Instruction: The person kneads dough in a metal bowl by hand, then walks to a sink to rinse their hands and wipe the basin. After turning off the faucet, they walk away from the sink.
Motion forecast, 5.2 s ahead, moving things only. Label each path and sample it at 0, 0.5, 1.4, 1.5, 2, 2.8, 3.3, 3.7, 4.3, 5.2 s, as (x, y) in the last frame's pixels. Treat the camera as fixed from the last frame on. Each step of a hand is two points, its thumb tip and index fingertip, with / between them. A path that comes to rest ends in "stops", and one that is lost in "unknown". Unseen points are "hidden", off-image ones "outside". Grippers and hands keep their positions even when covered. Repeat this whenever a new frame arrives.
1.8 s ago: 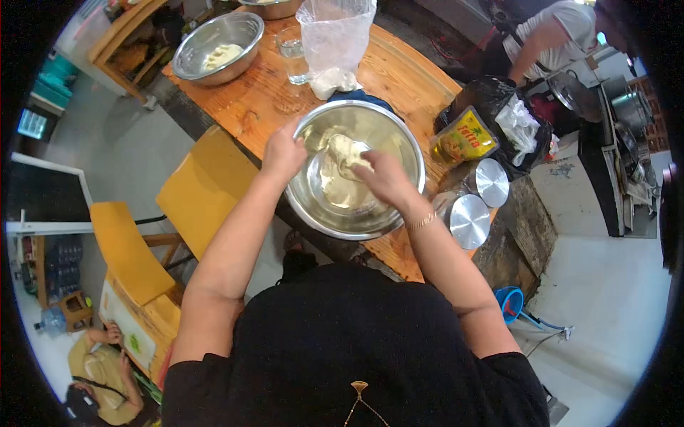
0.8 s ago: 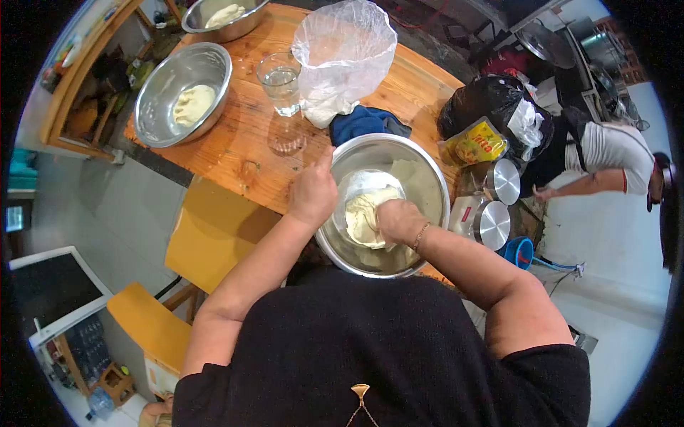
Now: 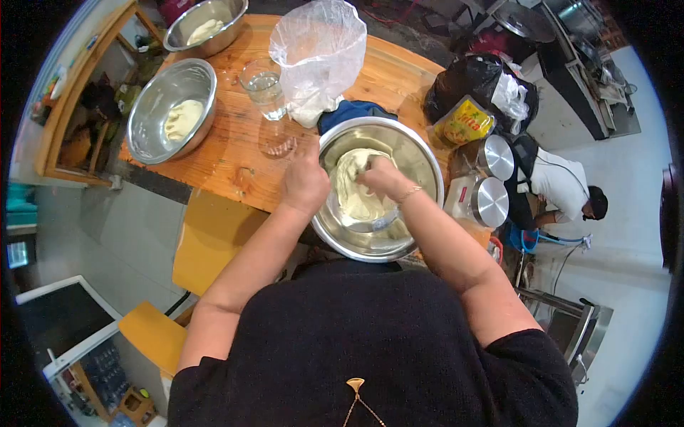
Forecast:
lump of pale dough: (361, 186) (358, 189) (353, 194) (352, 187) (355, 184) (383, 212) (355, 189) (361, 186) (355, 183) (345, 180)
left hand: (316, 163)/(315, 136) (320, 156)/(321, 128) stops
right hand: (360, 177)/(359, 167) (359, 146)/(369, 161) (364, 181)/(364, 174) (365, 169)/(366, 165) (365, 170)/(365, 162) (393, 224)/(395, 221) (356, 173)/(356, 171) (353, 162)/(354, 160) (371, 164)/(388, 168) (349, 186)/(348, 189)

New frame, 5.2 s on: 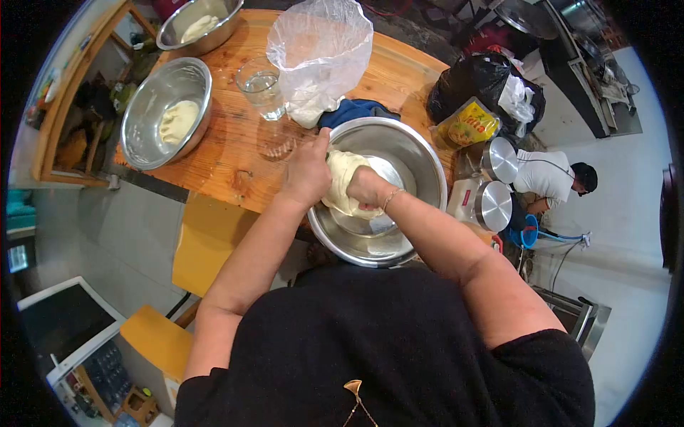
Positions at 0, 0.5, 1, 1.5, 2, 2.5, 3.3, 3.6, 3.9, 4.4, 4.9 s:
large stainless steel mixing bowl: (377, 192) (378, 200) (377, 204) stops
lump of pale dough: (346, 183) (350, 188) (345, 193) (352, 206) (372, 242) (359, 220) (359, 211) (363, 242) (361, 229) (355, 202) (367, 206)
left hand: (321, 157)/(326, 127) (324, 160)/(329, 132) (325, 164)/(331, 132) (325, 171)/(332, 140) stops
right hand: (350, 189)/(350, 192) (354, 217)/(350, 213) (348, 200)/(359, 181) (359, 183)/(369, 177) (381, 239)/(385, 227) (365, 199)/(363, 199) (346, 170)/(356, 173) (372, 241)/(375, 231) (368, 232)/(373, 232) (359, 176)/(360, 174) (385, 178)/(393, 174)

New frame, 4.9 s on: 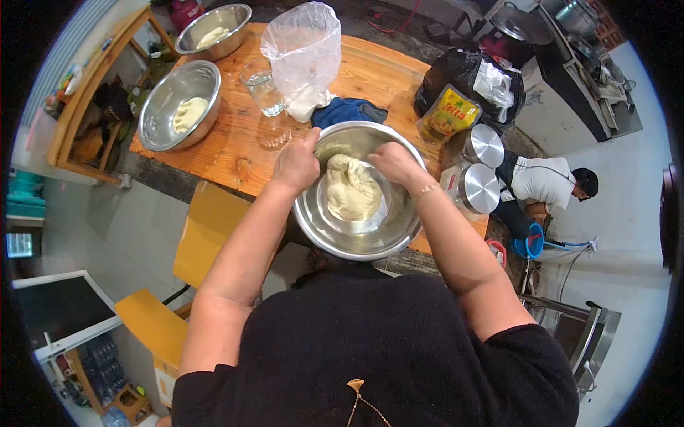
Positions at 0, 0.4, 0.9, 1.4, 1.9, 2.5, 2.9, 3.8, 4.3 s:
lump of pale dough: (353, 189) (353, 200) (358, 204) (351, 178) (360, 185) (371, 201) (376, 194) (366, 181) (351, 178)
right hand: (368, 162)/(377, 160) (338, 192)/(340, 182) (371, 209)/(373, 207) (350, 159)/(349, 159) (360, 168)/(364, 164) (372, 211)/(369, 206) (367, 198)/(370, 200) (392, 174)/(392, 174) (350, 156)/(364, 155)

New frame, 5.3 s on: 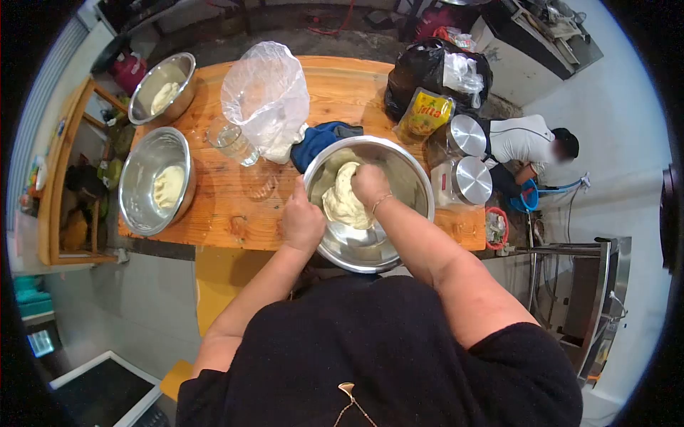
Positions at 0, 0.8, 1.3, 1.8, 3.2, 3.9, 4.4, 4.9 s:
lump of pale dough: (347, 197) (347, 214) (352, 232) (344, 202) (377, 231) (345, 210) (373, 237) (348, 207)
right hand: (359, 175)/(359, 176) (328, 188)/(339, 186) (363, 245)/(367, 242) (351, 176)/(350, 176) (387, 245)/(385, 239) (335, 197)/(339, 193) (382, 238)/(382, 233) (340, 226)/(343, 184)

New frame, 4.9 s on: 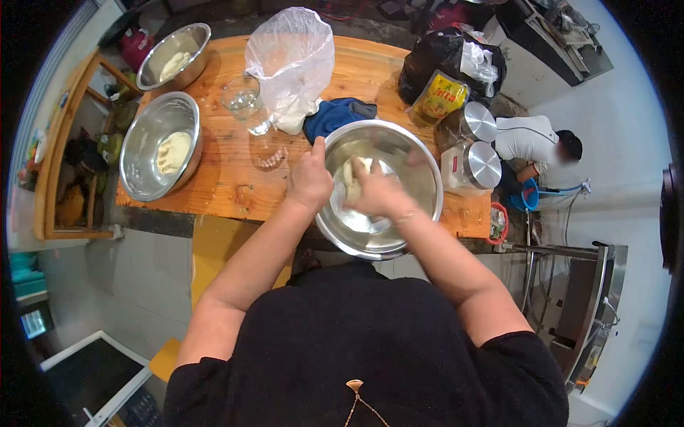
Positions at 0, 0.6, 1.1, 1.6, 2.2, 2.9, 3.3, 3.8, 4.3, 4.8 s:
lump of pale dough: (359, 181) (403, 176) (534, 146) (363, 196) (349, 221) (353, 181) (356, 178) (354, 188) (376, 204) (351, 188)
right hand: (350, 199)/(356, 157) (411, 163)/(418, 144) (503, 188)/(518, 163) (379, 162)/(394, 169) (358, 224)/(365, 209) (358, 158)/(365, 154) (364, 153)/(370, 151) (336, 155)/(352, 153) (398, 216)/(399, 212) (353, 184)/(355, 185)

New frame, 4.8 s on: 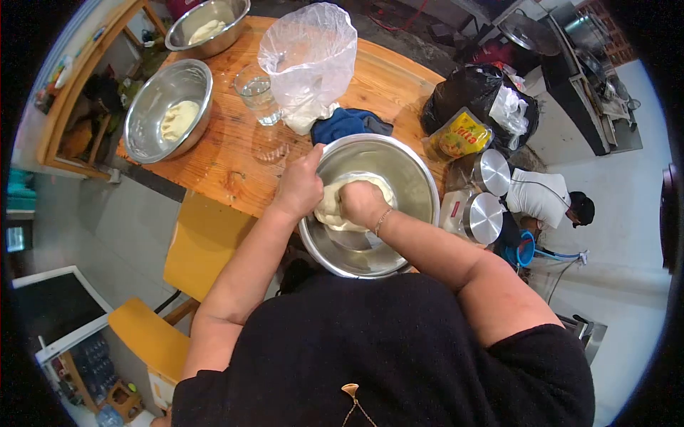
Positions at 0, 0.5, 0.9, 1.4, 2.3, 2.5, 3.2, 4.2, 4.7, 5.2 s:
lump of pale dough: (343, 205) (345, 194) (351, 191) (337, 210) (351, 190) (352, 191) (336, 228) (352, 198) (336, 226) (356, 225)
right hand: (346, 202)/(348, 203) (335, 173)/(340, 182) (379, 176)/(377, 195) (340, 234)/(342, 229) (366, 179)/(371, 187) (399, 184)/(397, 194) (347, 243)/(352, 242) (375, 188)/(380, 189) (337, 238)/(343, 222) (375, 230)/(375, 222)

